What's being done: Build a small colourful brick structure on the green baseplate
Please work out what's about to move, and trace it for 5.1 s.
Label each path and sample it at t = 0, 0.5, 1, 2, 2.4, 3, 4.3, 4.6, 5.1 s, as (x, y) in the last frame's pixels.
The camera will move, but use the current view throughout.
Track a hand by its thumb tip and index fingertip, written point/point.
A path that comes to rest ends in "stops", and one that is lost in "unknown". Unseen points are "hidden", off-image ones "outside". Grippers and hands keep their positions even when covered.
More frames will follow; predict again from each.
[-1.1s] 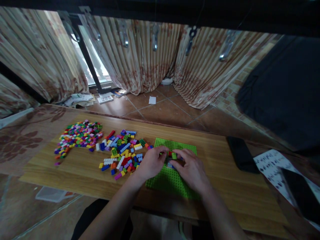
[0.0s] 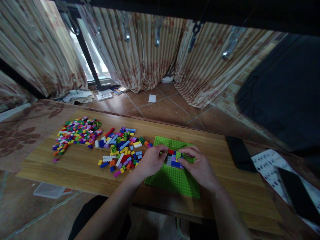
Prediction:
small lime green brick: (178, 155) (171, 152) stops
left hand: (165, 154)/(170, 153) (165, 154)/(171, 155) (169, 150)/(173, 151) (171, 150)/(171, 153) (171, 149)/(172, 152) (164, 145)/(167, 149) (125, 140)/(126, 134) (110, 132)/(115, 127) (111, 137)/(119, 133)
right hand: (179, 158)/(178, 153) (172, 156)/(171, 150) (172, 155)/(170, 150) (176, 153)/(176, 144) (185, 147)/(183, 145) (185, 148)/(183, 147) (186, 147)/(183, 147) (185, 148)/(183, 148) (183, 149)/(181, 149)

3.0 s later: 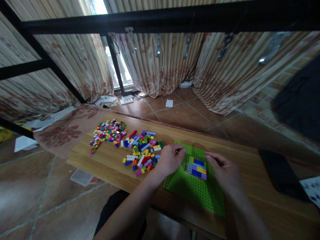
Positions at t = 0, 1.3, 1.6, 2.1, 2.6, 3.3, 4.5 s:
left hand: (185, 150)/(188, 155) (147, 141)/(148, 137) (134, 133)/(138, 129) (135, 138)/(141, 134) (136, 138)/(142, 135) (150, 140)/(155, 139) (122, 138)/(127, 135)
right hand: (208, 156)/(205, 155) (210, 156)/(205, 155) (209, 156)/(206, 156) (205, 157)/(203, 157) (205, 158)/(203, 157) (204, 158)/(202, 157) (201, 159)/(199, 157)

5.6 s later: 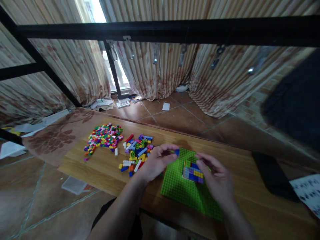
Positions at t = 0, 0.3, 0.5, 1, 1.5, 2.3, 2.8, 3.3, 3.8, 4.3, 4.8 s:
small dark blue brick: (177, 152) (196, 161) (198, 162) (195, 165) (195, 165) (195, 165) (190, 171) stops
left hand: (178, 157)/(179, 149) (199, 167)/(197, 160) (197, 166)/(198, 159) (183, 159)/(187, 156) (186, 162)/(191, 159) (186, 163)/(192, 159) (184, 162)/(190, 161) (186, 165)/(189, 166) (191, 168)/(189, 163) (191, 169)/(188, 164) (190, 166)/(187, 166)
right hand: (199, 162)/(198, 155) (197, 167)/(196, 158) (200, 166)/(197, 158) (197, 170)/(194, 153) (195, 170)/(193, 154) (195, 170)/(194, 155) (191, 177)/(188, 163) (191, 177)/(188, 163) (191, 177)/(190, 162) (206, 166)/(201, 160) (210, 163)/(204, 159)

